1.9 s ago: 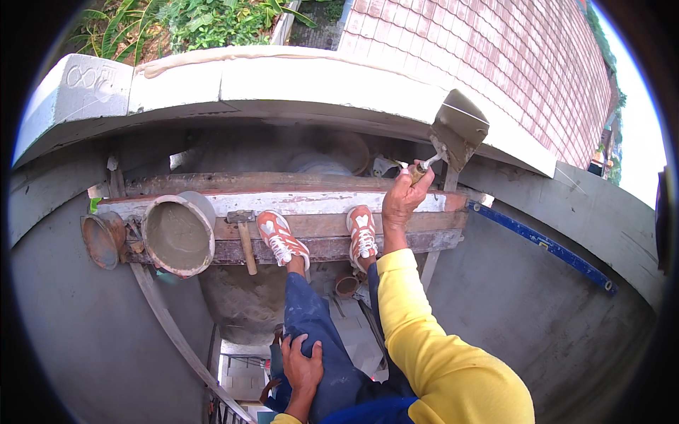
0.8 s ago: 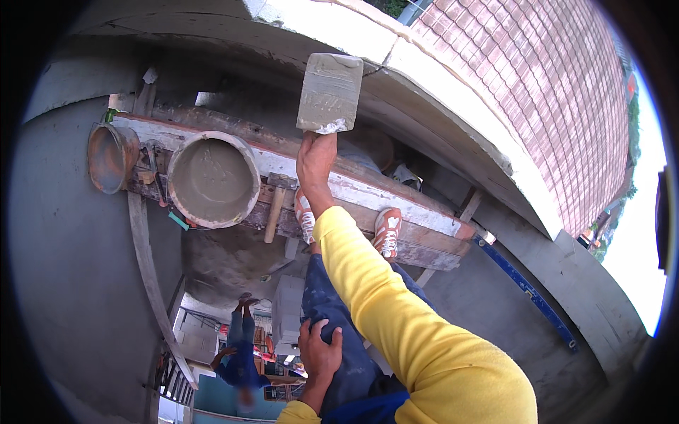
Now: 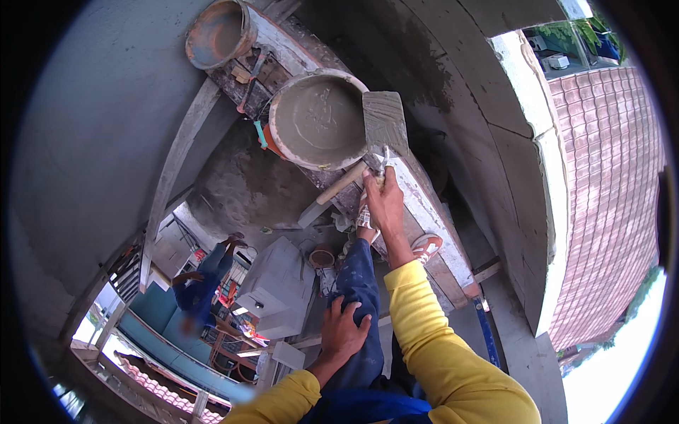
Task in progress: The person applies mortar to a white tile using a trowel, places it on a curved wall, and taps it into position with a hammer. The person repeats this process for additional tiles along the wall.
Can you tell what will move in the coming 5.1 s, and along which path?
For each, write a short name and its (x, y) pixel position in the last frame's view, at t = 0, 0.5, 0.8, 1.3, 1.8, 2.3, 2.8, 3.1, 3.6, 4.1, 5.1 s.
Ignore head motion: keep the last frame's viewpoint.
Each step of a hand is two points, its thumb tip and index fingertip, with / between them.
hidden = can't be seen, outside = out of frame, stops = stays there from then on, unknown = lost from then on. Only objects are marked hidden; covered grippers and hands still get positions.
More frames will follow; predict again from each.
steel trowel with wooden handle: (384, 140) (319, 122) (341, 133) (473, 69) (474, 117) (485, 214) (543, 211) (549, 214) (365, 130) (319, 128) (487, 32)
left hand: (367, 317)/(356, 303) (375, 319)/(363, 306) (375, 320)/(363, 307) (368, 322)/(357, 310) (369, 323)/(359, 311) (367, 319)/(357, 306) (370, 317)/(361, 303) (382, 319)/(370, 305) (393, 320)/(379, 307) (383, 315)/(371, 304) (370, 319)/(357, 297)
right hand: (369, 174)/(381, 174) (336, 140)/(346, 134) (364, 158)/(378, 151) (444, 89)/(445, 87) (449, 123)/(444, 132) (469, 225)/(471, 224) (528, 241)/(523, 235) (545, 239)/(538, 246) (385, 177)/(395, 173) (325, 140)/(330, 155) (408, 11)/(435, 24)

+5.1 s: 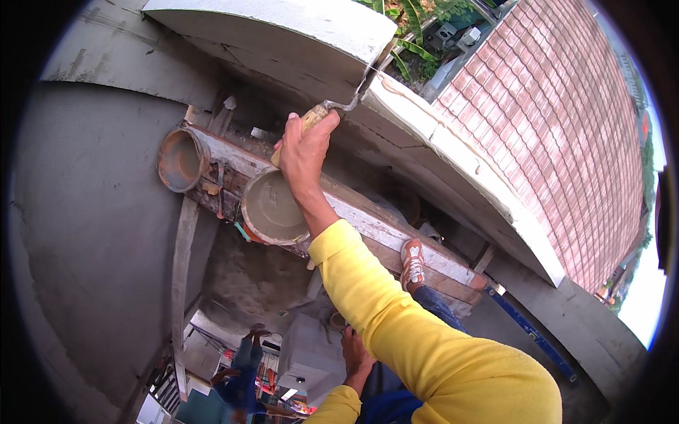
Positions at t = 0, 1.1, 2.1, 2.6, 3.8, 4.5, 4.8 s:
steel trowel with wooden handle: (350, 98) (314, 159) (430, 208) (376, 226) (235, 291) (246, 297) (244, 288)
left hand: (379, 340)/(362, 327) (379, 327)/(367, 322) (424, 319)/(409, 318) (427, 306)/(415, 303) (263, 298)/(265, 288) (275, 307)/(279, 297) (283, 302)/(289, 292)
right hand: (294, 117)/(316, 113) (304, 195)/(309, 194) (448, 238)/(453, 230) (397, 259)/(408, 251) (196, 154)/(195, 149) (162, 157)/(160, 153) (157, 178)/(166, 182)

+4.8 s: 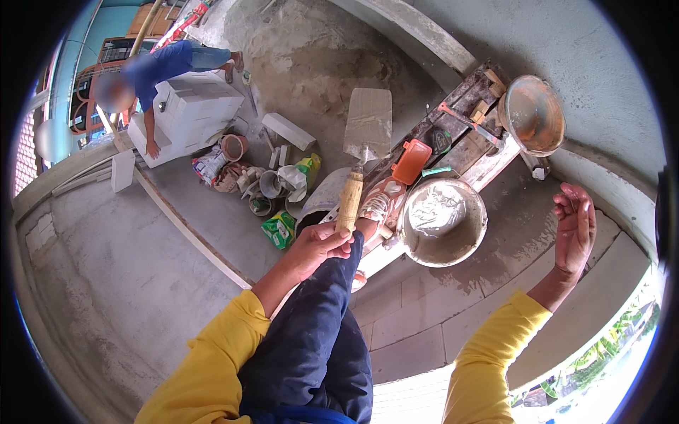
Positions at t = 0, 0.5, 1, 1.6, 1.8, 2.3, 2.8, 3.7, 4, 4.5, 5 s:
steel trowel with wooden handle: (363, 148) (402, 370) (364, 351) (368, 262) (375, 262) (381, 263) (365, 324) (436, 223) (437, 248) (473, 304) (466, 355)
white lightweight concrete block: hidden hidden hidden (143, 235) (143, 235) (143, 235) (143, 235) (305, 259) (333, 299) (369, 392) (374, 392)
left hand: (345, 233)/(354, 233) (372, 373)/(368, 371) (296, 343)/(293, 325) (281, 352)/(277, 337) (282, 351)/(278, 337) (278, 335)/(276, 321) (253, 204)/(237, 162) (308, 237)/(324, 225) (329, 259)/(352, 247) (339, 352)/(366, 341) (332, 323)/(344, 315)
right hand: (587, 206)/(571, 187) (378, 362)/(377, 338) (348, 350)/(351, 353) (362, 269)/(375, 269) (368, 268)/(379, 270) (381, 279)/(391, 275) (359, 334)/(363, 333) (435, 228)/(439, 234) (437, 264)/(440, 259) (468, 320)/(466, 307) (448, 361)/(451, 346)

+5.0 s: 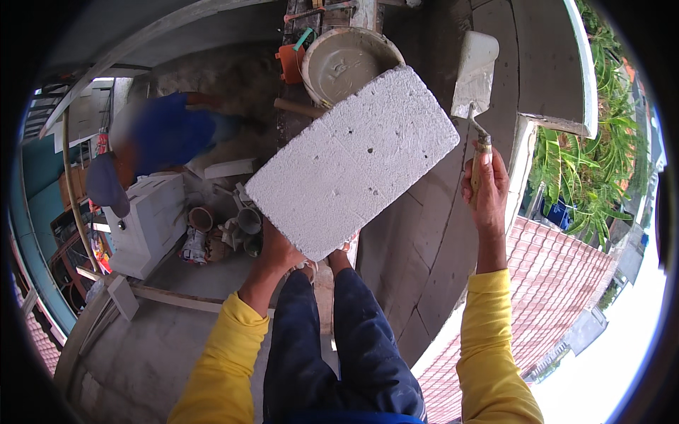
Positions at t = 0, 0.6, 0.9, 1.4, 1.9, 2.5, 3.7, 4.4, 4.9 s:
steel trowel with wooden handle: (474, 98) (451, 161) (528, 186) (482, 116) (520, 146) (462, 114) (391, 82) stops
white lightweight concrete block: (352, 162) hidden hidden hidden hidden (313, 76) (296, 146) (420, 283) (421, 317)
left hand: (327, 233)/(321, 204) (355, 183)/(308, 127) (360, 166)/(318, 117) (382, 159)/(352, 118) (364, 162)/(323, 102) (308, 196)/(293, 169) (301, 209)/(265, 193) (325, 209)/(273, 236) (351, 292)/(363, 290)
right hand: (485, 154)/(474, 145) (454, 211)/(469, 191) (479, 239)/(510, 217) (477, 223)/(501, 181) (474, 211)/(506, 179) (454, 171)/(468, 151) (303, 208)/(339, 193) (325, 282)/(360, 244) (379, 354)/(417, 328)

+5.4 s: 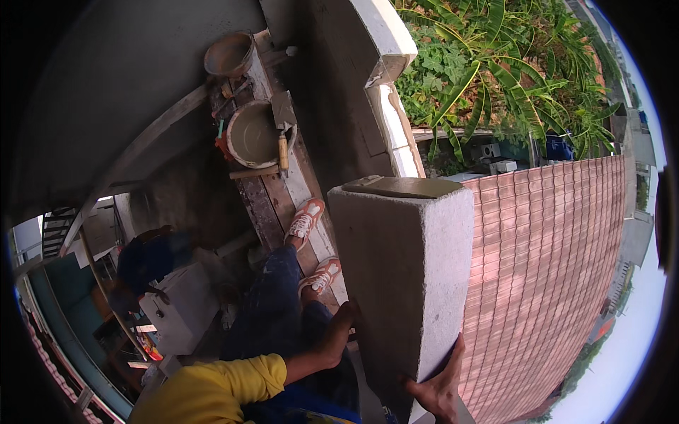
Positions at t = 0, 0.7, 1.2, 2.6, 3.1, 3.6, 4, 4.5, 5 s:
white lightweight concrete block: (405, 281) (502, 194) (447, 168) (428, 166) (428, 167) (424, 179) stops
hammer with wooden handle: (259, 172) (259, 172) (259, 172) (259, 172) (259, 172) (259, 172) (261, 184) (264, 201) (330, 298)
left hand: (352, 303)/(362, 301) (347, 252)/(359, 264) (336, 249)/(339, 261) (335, 258)/(337, 260) (331, 245)/(335, 251) (271, 208)/(269, 212) (243, 186)/(238, 174) (250, 223)/(246, 212) (298, 323)/(297, 305)
right hand: (400, 380)/(458, 334) (510, 260)/(552, 217) (451, 209)/(489, 177) (429, 197)/(467, 166) (419, 200)/(472, 168) (442, 180)/(480, 151) (347, 341)/(359, 349) (325, 307)/(341, 298) (323, 289)/(322, 290)

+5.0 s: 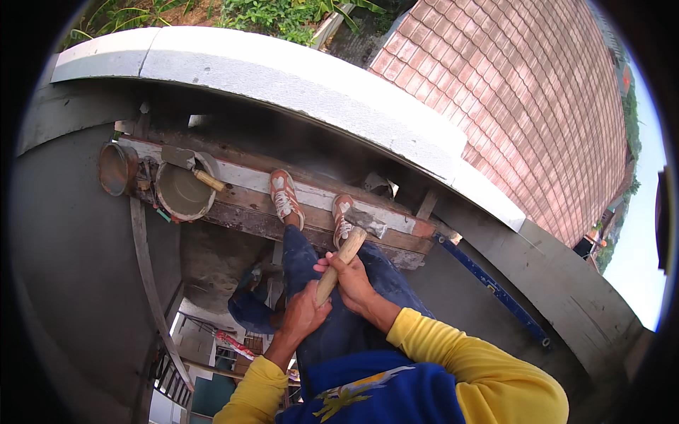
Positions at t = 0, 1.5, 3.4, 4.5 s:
white lightweight concrete block: (313, 90) (313, 90) (340, 107) (312, 92)
hammer with wooden handle: (344, 254) (419, 213) (429, 255) (465, 155)
left hand: (333, 300)/(322, 285) (294, 77)/(217, 90) (308, 111)/(367, 86) (365, 87)/(343, 39)
right hand: (329, 254)/(331, 254) (411, 190)/(415, 191) (420, 257)/(427, 247) (459, 167)/(459, 152)

